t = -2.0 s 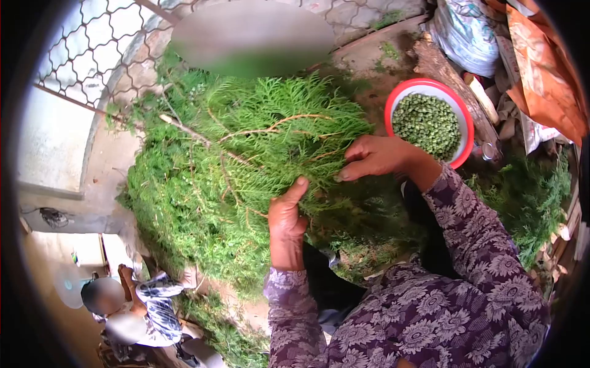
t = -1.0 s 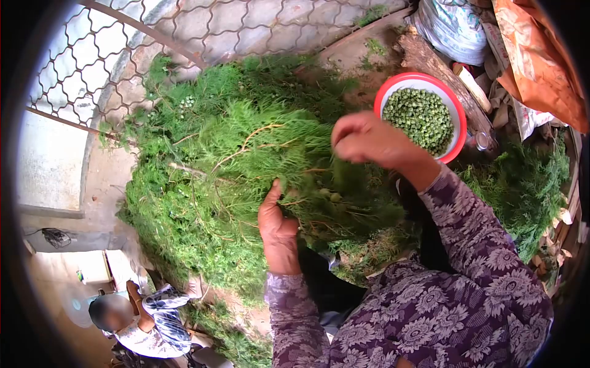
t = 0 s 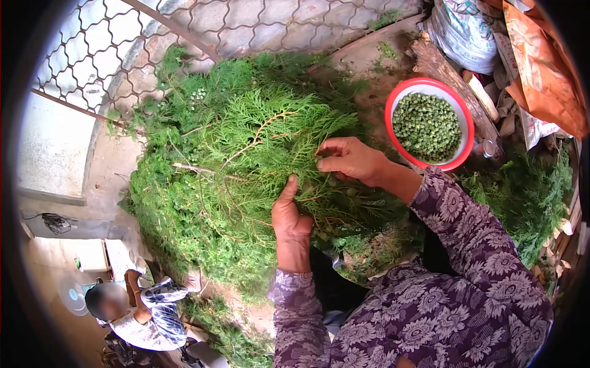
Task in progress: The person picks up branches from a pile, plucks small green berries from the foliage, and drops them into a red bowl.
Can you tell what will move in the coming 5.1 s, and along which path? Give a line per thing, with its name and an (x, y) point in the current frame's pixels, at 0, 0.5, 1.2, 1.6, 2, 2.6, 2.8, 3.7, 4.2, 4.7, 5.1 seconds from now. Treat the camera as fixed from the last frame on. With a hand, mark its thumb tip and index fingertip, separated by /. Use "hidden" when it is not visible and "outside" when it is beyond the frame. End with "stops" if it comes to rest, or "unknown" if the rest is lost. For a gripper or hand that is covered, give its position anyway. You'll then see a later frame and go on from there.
green conifer branch with berries: (275, 173) (266, 179) (271, 174) (273, 175) (276, 172) (270, 178) (271, 177) (267, 179) (261, 183) (273, 166) (281, 158)
left hand: (293, 176)/(299, 169) (280, 178)/(282, 173) (283, 173)/(290, 166) (287, 173)/(293, 166) (294, 173)/(299, 167) (281, 177)/(287, 171) (281, 177)/(288, 170) (276, 177)/(284, 171) (264, 181)/(268, 175) (300, 181)/(295, 175) (310, 175)/(300, 165)
right hand: (319, 166)/(314, 160) (356, 137)/(350, 130) (340, 179)/(329, 168) (339, 185)/(332, 174) (339, 182)/(337, 172) (334, 174)/(334, 175) (327, 186)/(323, 181) (340, 185)/(336, 176) (378, 111)/(378, 104) (354, 136)/(342, 108) (330, 198)/(321, 172)

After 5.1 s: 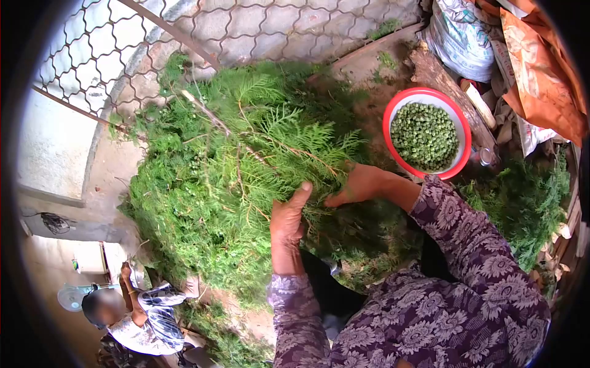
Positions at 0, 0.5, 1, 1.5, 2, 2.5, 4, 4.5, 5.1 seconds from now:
green conifer branch with berries: (281, 167) (294, 139) (298, 154) (275, 155) (256, 158) (245, 166) (279, 154) (278, 184) (259, 195)
left hand: (310, 184)/(299, 175) (303, 182)/(314, 171) (297, 179)/(305, 173) (281, 187)/(284, 181) (266, 195)/(271, 185) (281, 218)/(260, 191) (297, 173)/(302, 170) (299, 171)/(318, 162) (266, 176)/(273, 167)
right hand: (328, 207)/(320, 182) (328, 175)/(327, 165) (322, 218)/(320, 209) (335, 159)/(328, 148) (322, 195)/(313, 181) (323, 185)/(324, 178) (349, 167)/(336, 156) (355, 186)/(336, 171) (343, 136)/(343, 120)

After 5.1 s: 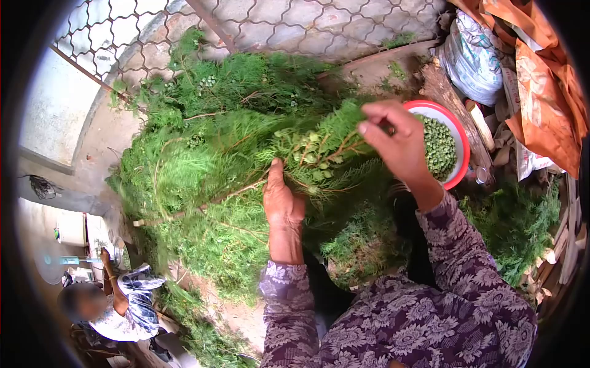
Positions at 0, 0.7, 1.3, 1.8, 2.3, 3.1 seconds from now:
green conifer branch with berries: (264, 178) (273, 170) (267, 169) (272, 172) stops
left hand: (275, 160)/(282, 153) (274, 160)/(287, 149) (263, 162)/(273, 153) (260, 164)/(270, 158) (265, 165)/(276, 158) (265, 164)/(275, 158)
right hand: (364, 128)/(367, 113) (333, 152)/(339, 144) (344, 153)/(340, 151) (330, 164)/(332, 160) (325, 175)/(316, 174) (324, 176)/(318, 171)

